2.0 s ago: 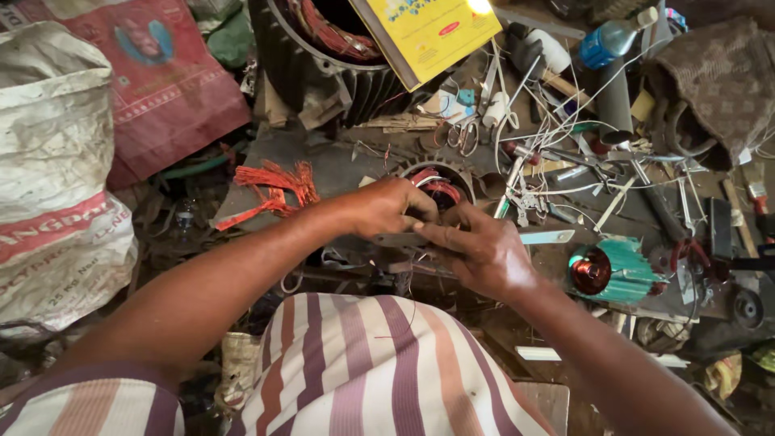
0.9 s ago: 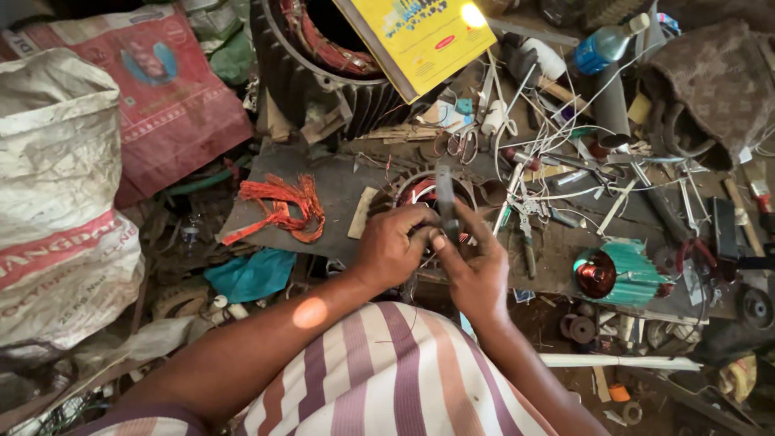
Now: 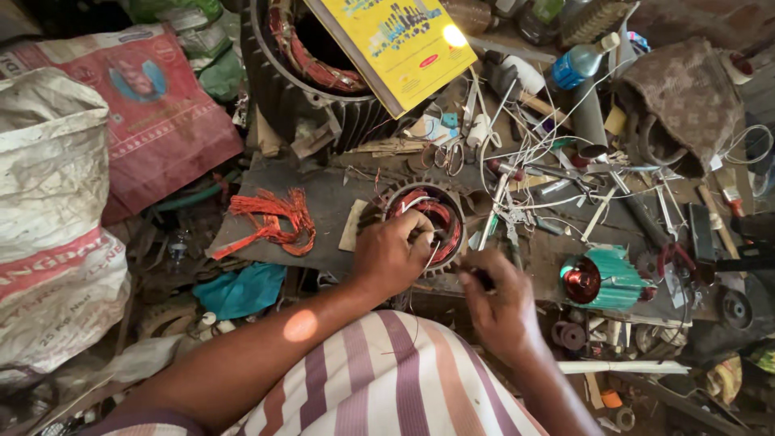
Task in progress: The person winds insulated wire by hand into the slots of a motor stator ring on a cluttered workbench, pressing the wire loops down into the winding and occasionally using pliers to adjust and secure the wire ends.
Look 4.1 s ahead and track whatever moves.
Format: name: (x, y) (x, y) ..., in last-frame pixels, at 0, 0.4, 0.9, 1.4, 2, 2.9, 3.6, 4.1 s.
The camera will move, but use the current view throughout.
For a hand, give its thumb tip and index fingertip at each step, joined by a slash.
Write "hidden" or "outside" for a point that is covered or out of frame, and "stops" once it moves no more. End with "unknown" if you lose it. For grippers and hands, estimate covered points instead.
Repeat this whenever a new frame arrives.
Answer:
hacksaw blade knife with dark grip: (487, 281) (468, 275) (450, 263) (664, 268) (489, 215) (447, 253) (487, 239) (495, 279)
left hand: (429, 237)/(426, 231) (429, 242)/(426, 234) (429, 244)/(426, 239) (430, 251)/(433, 245) (414, 247)/(427, 245) (418, 248)/(432, 231) (416, 242)/(430, 236) (427, 235)/(432, 232)
right hand: (466, 273)/(468, 263) (448, 275)/(444, 263) (445, 253)/(444, 239) (688, 250)/(675, 250) (445, 264)/(416, 251) (427, 262)/(433, 229) (443, 265)/(428, 240) (469, 289)/(463, 253)

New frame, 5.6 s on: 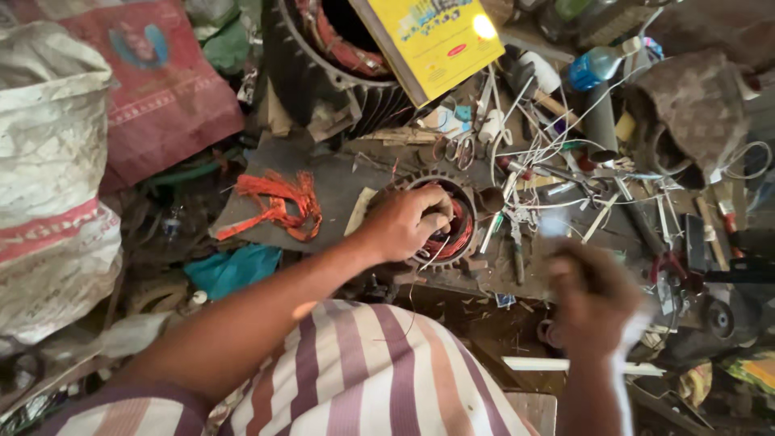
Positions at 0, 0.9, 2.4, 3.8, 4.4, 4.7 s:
hacksaw blade knife with dark grip: (559, 266) (494, 260) (480, 263) (525, 278) (508, 280) (502, 255)
left hand: (446, 219)/(446, 218) (442, 229)/(445, 224) (433, 240)/(429, 237) (447, 226)/(445, 226) (441, 217)/(447, 226) (431, 233)/(446, 230)
right hand: (554, 259)/(561, 244) (504, 221)/(510, 206) (445, 261)/(442, 215) (517, 262)/(512, 243) (482, 268)/(474, 234) (466, 245)/(466, 215)

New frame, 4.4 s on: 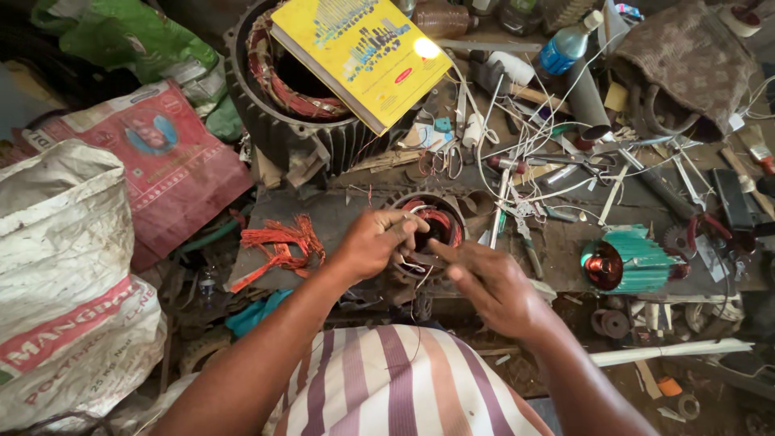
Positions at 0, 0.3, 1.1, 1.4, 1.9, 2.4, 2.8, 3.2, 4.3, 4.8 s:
hacksaw blade knife with dark grip: (478, 274) (474, 253) (462, 282) (451, 260) (451, 262) (476, 246) (757, 226) outside outside outside
thin copper lead wire with white sleeve: (414, 211) (414, 211) (409, 213) (409, 214) (407, 217) (404, 222) (427, 230) (416, 237) (443, 244) (459, 221)
left hand: (414, 225)/(424, 232) (408, 242)/(424, 236) (422, 251)/(431, 226) (425, 250)/(434, 226) (421, 251)/(430, 229) (426, 250)/(432, 237) (437, 241)/(436, 228) (421, 242)/(421, 238) (466, 267)/(456, 266) (509, 268)/(497, 268)
right hand: (450, 267)/(437, 235) (433, 248)/(431, 217) (443, 280)/(455, 252) (421, 257)/(428, 236) (453, 239)/(458, 222) (442, 256)/(455, 226) (636, 211)/(664, 174) (679, 184)/(695, 153) (671, 77)/(685, 52) (589, 162)/(590, 150)

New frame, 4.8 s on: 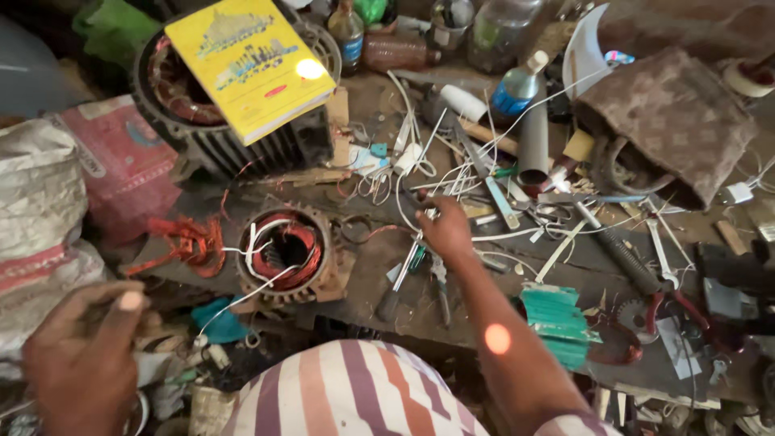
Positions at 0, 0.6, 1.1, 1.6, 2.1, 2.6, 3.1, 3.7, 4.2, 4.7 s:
metal wire-cutting pliers: (437, 272) (437, 272) (437, 272) (437, 272) (437, 272) (437, 272) (437, 272) (506, 258) (417, 257) (403, 252)
long white insulation sleeve: hidden hidden hidden (494, 172) (522, 197) (479, 174) (388, 133) (397, 114) (443, 172) (423, 163)
left hand: (135, 295)/(138, 294) (145, 308)/(149, 305) (190, 300)/(191, 287) (456, 236)/(463, 180) (525, 242)/(508, 215) (361, 239)/(372, 251) (341, 239)/(344, 237) (340, 202)/(346, 200) (379, 220)/(384, 225) (345, 218)/(352, 223)
right hand: (416, 214)/(422, 201) (431, 209)/(429, 203) (458, 185)/(461, 176) (484, 221)/(475, 203) (526, 146)/(541, 132) (572, 125)/(587, 107) (437, 304)/(476, 242) (531, 288)/(507, 249) (458, 311)/(428, 251) (424, 297)/(399, 251)

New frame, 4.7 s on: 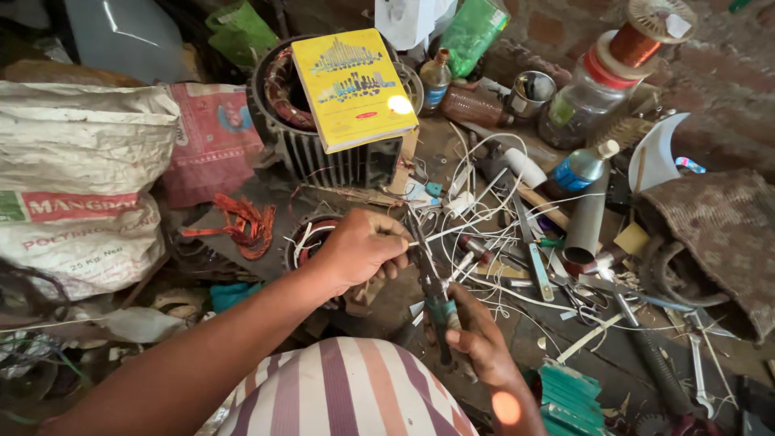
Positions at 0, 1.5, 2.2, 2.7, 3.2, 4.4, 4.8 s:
metal wire-cutting pliers: (434, 291) hidden (312, 229) stops
short white sleeve piece: (409, 245) (185, 174) (211, 230) (190, 223) (182, 222) (232, 217) (229, 216)
thin copper lead wire with white sleeve: (289, 240) hidden (269, 210) (272, 248) (276, 255) (303, 250) (304, 252)
left hand: (403, 244)/(407, 250) (164, 176)/(176, 172) (163, 186)/(171, 185) (173, 208)/(184, 210) (180, 211)/(190, 211) (215, 216)/(239, 211) (224, 219)/(233, 219)
right hand: (454, 338)/(437, 288) (191, 191)/(199, 174) (198, 231)/(216, 228) (185, 221)/(198, 215) (180, 221)/(187, 214) (228, 223)/(236, 218) (228, 220)/(234, 216)

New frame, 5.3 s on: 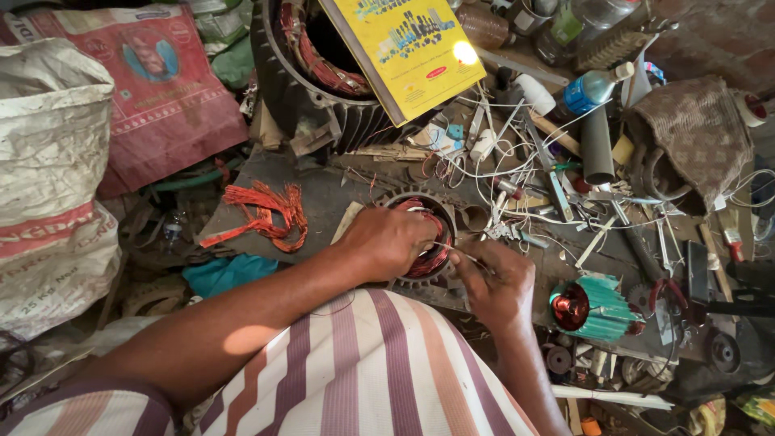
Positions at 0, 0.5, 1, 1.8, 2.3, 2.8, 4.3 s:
short white sleeve piece: (451, 247) (445, 242) (445, 235) (447, 232) (442, 237) (427, 245) hidden
thin copper lead wire with white sleeve: (427, 241) (426, 237) (426, 230) (425, 234) (421, 240) (411, 246) (420, 257)
thin copper lead wire with white sleeve: (404, 266) (404, 266) (404, 266) (404, 266) (404, 266) (404, 266) (427, 286)
left hand: (425, 241)/(426, 239) (421, 247)/(430, 240) (428, 233)/(433, 226) (419, 230)/(433, 224) (415, 238)/(416, 236) (407, 244)/(413, 234) (424, 290)/(431, 285)
right hand: (455, 254)/(461, 251) (450, 245)/(450, 235) (450, 244)/(448, 234) (439, 236)/(439, 234) (435, 239)/(436, 234) (435, 253)/(439, 239) (467, 282)/(460, 271)

